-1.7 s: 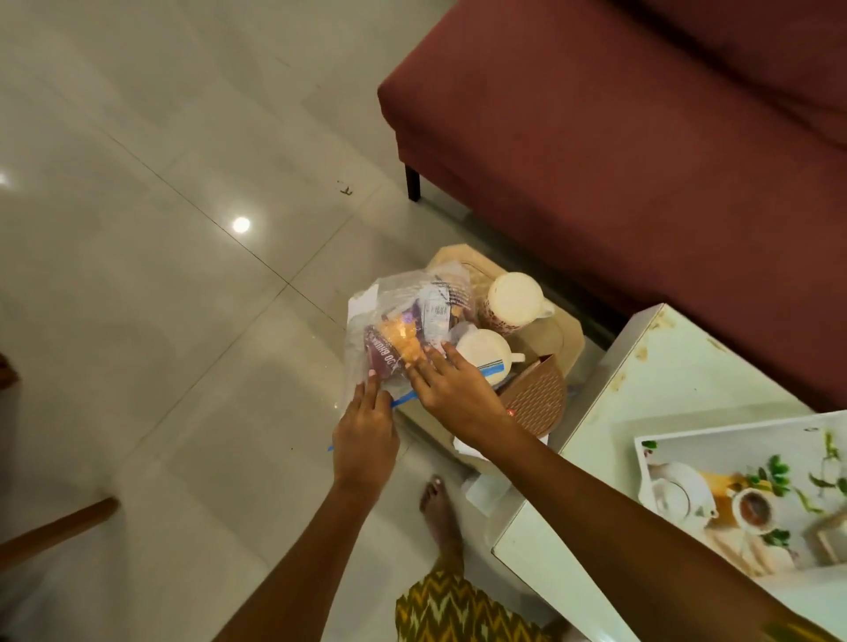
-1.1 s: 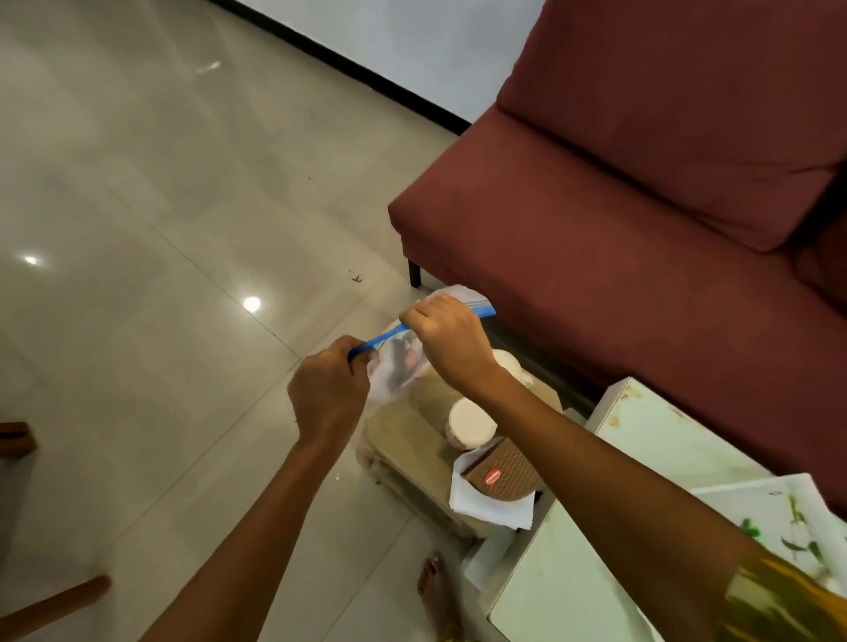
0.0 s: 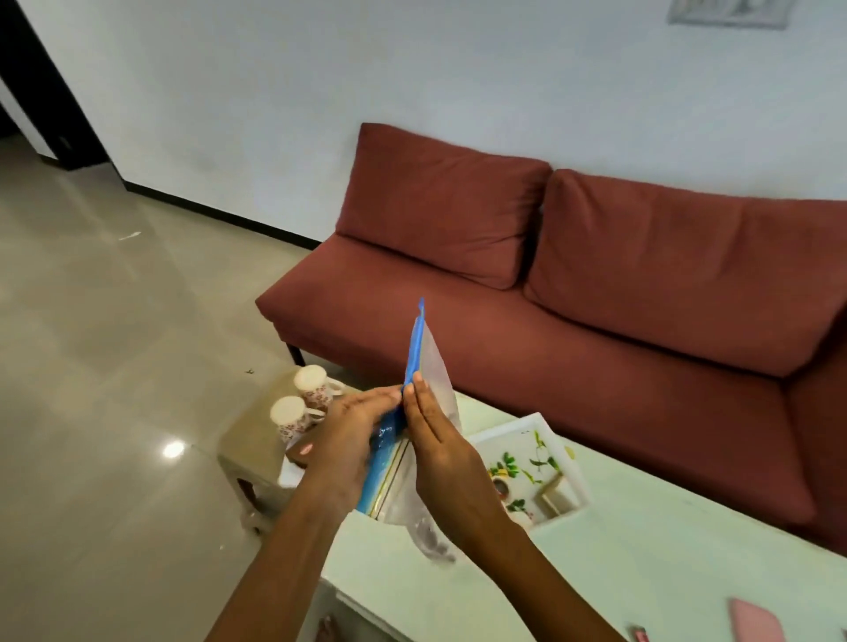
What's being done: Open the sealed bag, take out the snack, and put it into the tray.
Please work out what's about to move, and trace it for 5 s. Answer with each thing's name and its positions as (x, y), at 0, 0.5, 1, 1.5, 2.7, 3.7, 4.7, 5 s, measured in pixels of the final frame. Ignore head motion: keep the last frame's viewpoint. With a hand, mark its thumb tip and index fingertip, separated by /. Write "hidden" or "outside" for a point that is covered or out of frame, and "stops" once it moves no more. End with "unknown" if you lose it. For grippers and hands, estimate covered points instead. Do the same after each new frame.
clear zip bag with blue seal: (408, 443) (594, 572) outside outside outside outside outside outside
left hand: (398, 389)/(413, 385) (599, 478)/(602, 485) (707, 563)/(712, 563) outside outside outside outside outside
right hand: (410, 433)/(405, 380) (600, 546)/(608, 506) (725, 579)/(722, 526) outside outside outside outside outside

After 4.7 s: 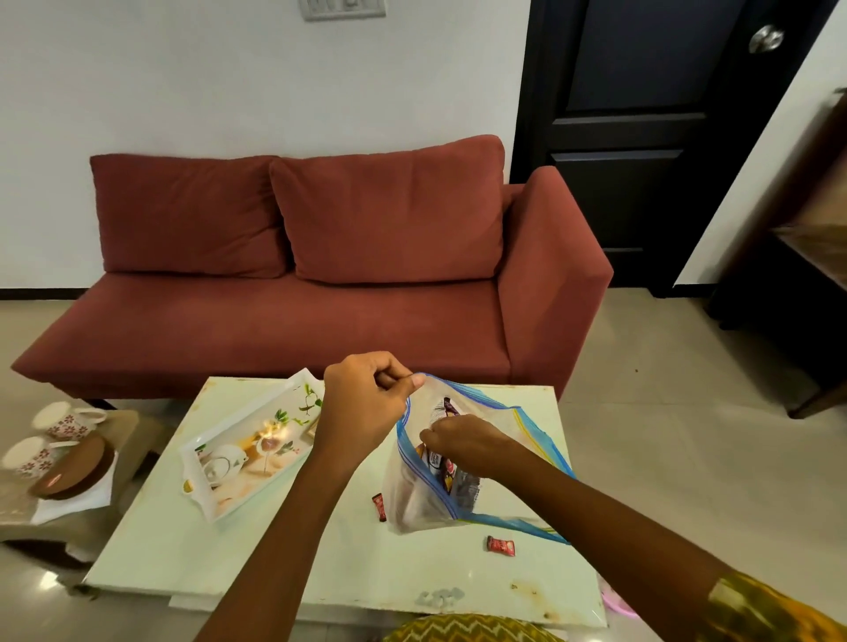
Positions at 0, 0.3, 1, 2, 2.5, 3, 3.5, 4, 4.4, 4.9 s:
clear zip bag with blue seal: (457, 470) (422, 463) (222, 426) (212, 398) (214, 396) (231, 393) (226, 402) (187, 390) (198, 386) (203, 385)
salted peanuts packet: (439, 463) (405, 450) (215, 322) (290, 391) (270, 379) stops
red and yellow aloo bhujia packet: hidden hidden hidden (194, 398) (189, 396) (247, 422) (229, 429) (237, 330) (298, 366) (302, 378)
red and yellow aloo bhujia packet: hidden hidden hidden hidden hidden hidden hidden (175, 395) (185, 393) (194, 392)
left hand: (422, 373)/(411, 384) (378, 374)/(370, 386) (161, 383)/(157, 398) (168, 399)/(164, 404) (177, 392)/(174, 396) (198, 383)/(194, 388) (184, 394)/(180, 398) (148, 388)/(145, 392) (161, 383)/(162, 390) (160, 386)/(161, 390)
right hand: (451, 450)/(431, 432) (399, 430)/(400, 416) (303, 338)/(304, 341) (323, 396)/(330, 406) (318, 377)/(333, 375) (239, 442)/(247, 443) (231, 446)/(250, 431) (256, 323)/(259, 318) (304, 355)/(313, 353) (305, 373)/(319, 372)

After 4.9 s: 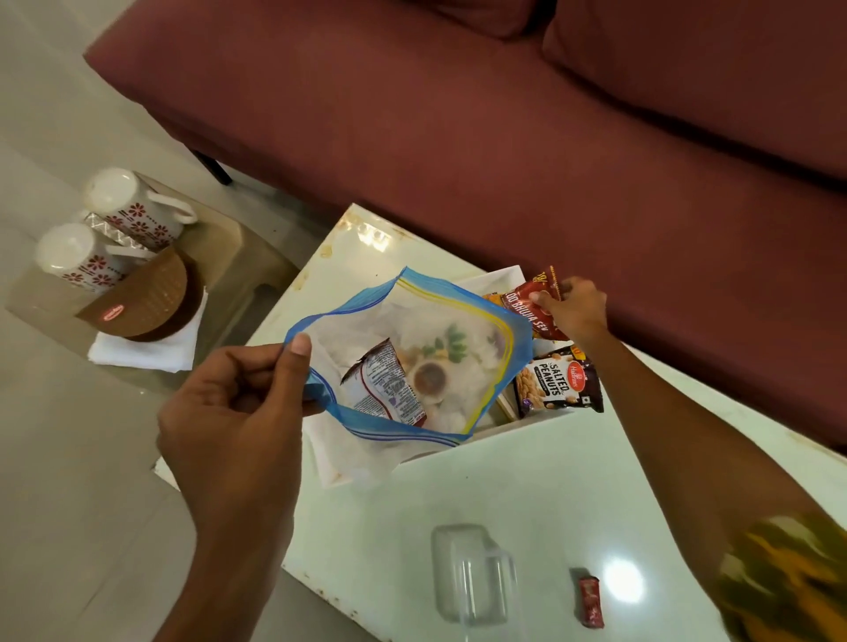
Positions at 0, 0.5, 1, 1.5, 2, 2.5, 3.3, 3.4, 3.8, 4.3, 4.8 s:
clear zip bag with blue seal: (408, 371) (421, 424) (504, 600) outside outside (387, 538) (372, 421) (377, 425) (405, 456) (405, 521) hidden
red and yellow aloo bhujia packet: (384, 384) (385, 406) (438, 456) (483, 427) (488, 415) (424, 449) (509, 325) (503, 335) (504, 342) (495, 345) (495, 345)
left hand: (299, 333)/(298, 347) (331, 372)/(324, 390) (347, 520)/(332, 501) (326, 579)/(321, 550) (385, 560)/(359, 552) (272, 449)/(263, 451) (240, 384)/(235, 393) (250, 394)/(243, 403) (276, 415)/(267, 431) (274, 471)/(255, 388) unknown
right hand: (532, 293)/(552, 296) (457, 312)/(455, 320) (439, 494)/(414, 429) (480, 551)/(445, 473) (484, 463)/(470, 452) (471, 461)/(449, 479) (528, 332)/(528, 323) (524, 344)/(523, 333) (533, 346)/(548, 326) outside/(526, 376) unknown

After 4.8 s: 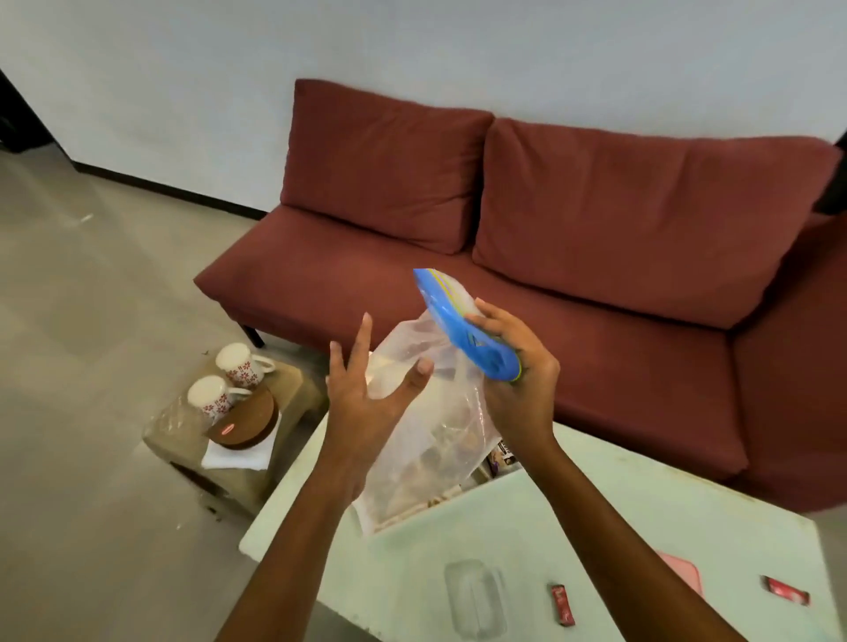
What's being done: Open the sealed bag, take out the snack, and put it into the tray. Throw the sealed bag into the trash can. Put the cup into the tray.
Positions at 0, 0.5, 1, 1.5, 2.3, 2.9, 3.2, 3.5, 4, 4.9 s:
clear zip bag with blue seal: (434, 404) (432, 371) (448, 336) (598, 398) outside outside outside outside outside hidden
left hand: (434, 363)/(379, 309) (452, 334)/(437, 289) (392, 310)/(394, 279) (622, 335)/(686, 364) outside outside outside outside outside (381, 450)/(396, 463)
right hand: (468, 348)/(470, 311) (435, 362)/(425, 373) (425, 438)/(515, 266) (585, 440)/(609, 355) outside outside outside outside outside (600, 434)/(639, 372)

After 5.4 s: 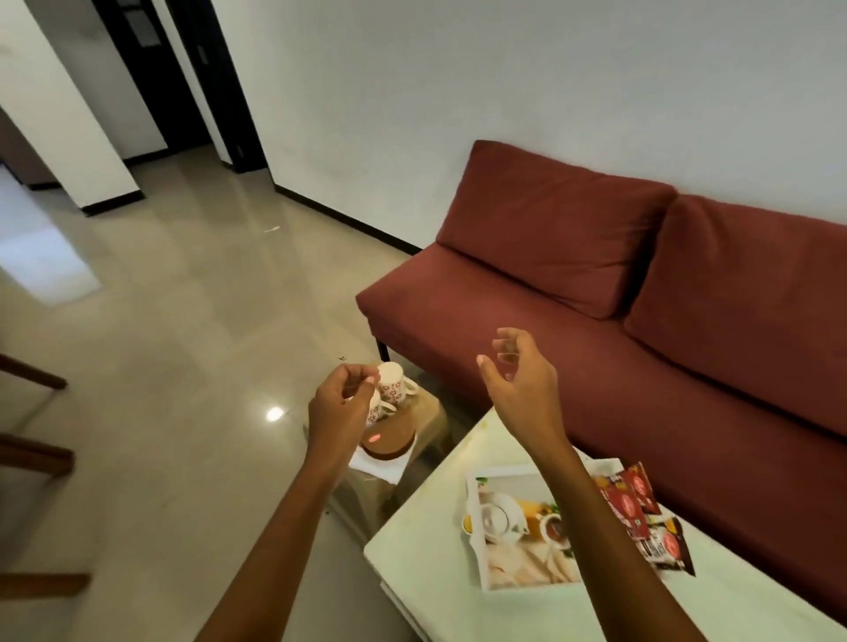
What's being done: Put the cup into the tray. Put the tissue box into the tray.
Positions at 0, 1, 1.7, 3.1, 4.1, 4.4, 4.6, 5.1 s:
white mug with red flowers: (392, 383) (389, 376) (413, 362) (566, 534) (568, 539) (578, 543) stops
white mug with red flowers: (375, 408) (368, 400) (368, 384) (546, 483) (557, 487) stops
left hand: (372, 374)/(374, 371) (379, 410)/(358, 383) (380, 393)/(361, 369) (564, 502)/(540, 464) (572, 501)/(549, 459) (517, 468)/(504, 446) (466, 444)/(460, 431) (385, 445)/(377, 420)
right hand: (482, 352)/(496, 327) (382, 386)/(401, 360) (399, 372)/(420, 348) (565, 553)/(576, 507) (562, 557)/(580, 502) (509, 503)/(543, 465) (460, 459)/(485, 431) (399, 444)/(406, 452)

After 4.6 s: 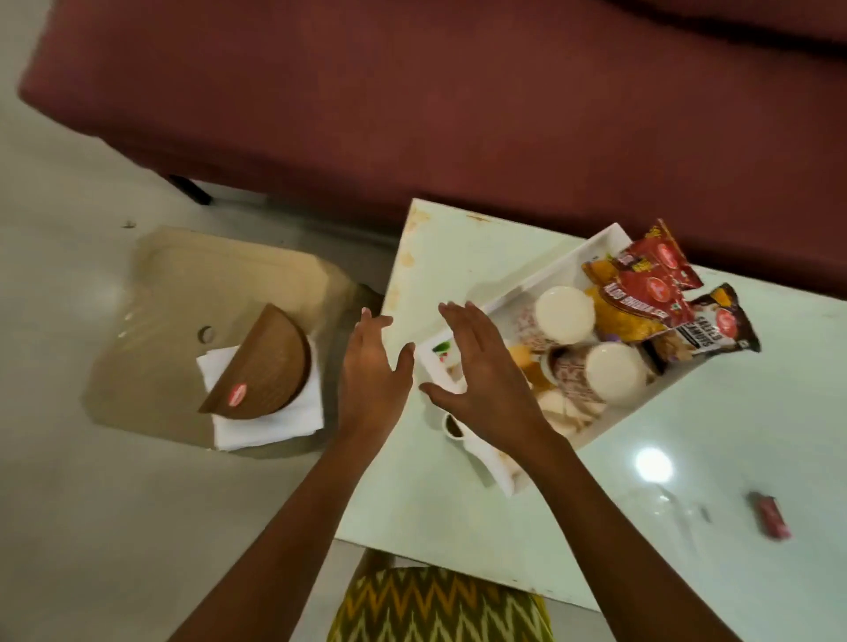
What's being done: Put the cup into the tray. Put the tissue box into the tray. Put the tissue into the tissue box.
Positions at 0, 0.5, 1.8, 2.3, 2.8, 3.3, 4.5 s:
brown semicircular tissue holder: (261, 364) (272, 358) (497, 383) (496, 390) stops
stack of white tissues: (269, 418) (269, 418) (269, 418) (269, 418) (269, 418) (262, 386) (415, 410)
left hand: (412, 338)/(388, 313) (265, 399)/(223, 362) (395, 402)/(385, 375) (397, 416)/(381, 388) (320, 414)/(303, 393) (236, 413)/(210, 400) (364, 391)/(377, 384)
right hand: (417, 379)/(438, 304) (290, 382)/(310, 379) (496, 398)/(529, 374) (496, 401)/(522, 372) (358, 394)/(378, 379) (285, 387)/(322, 372) (460, 429)/(456, 413)

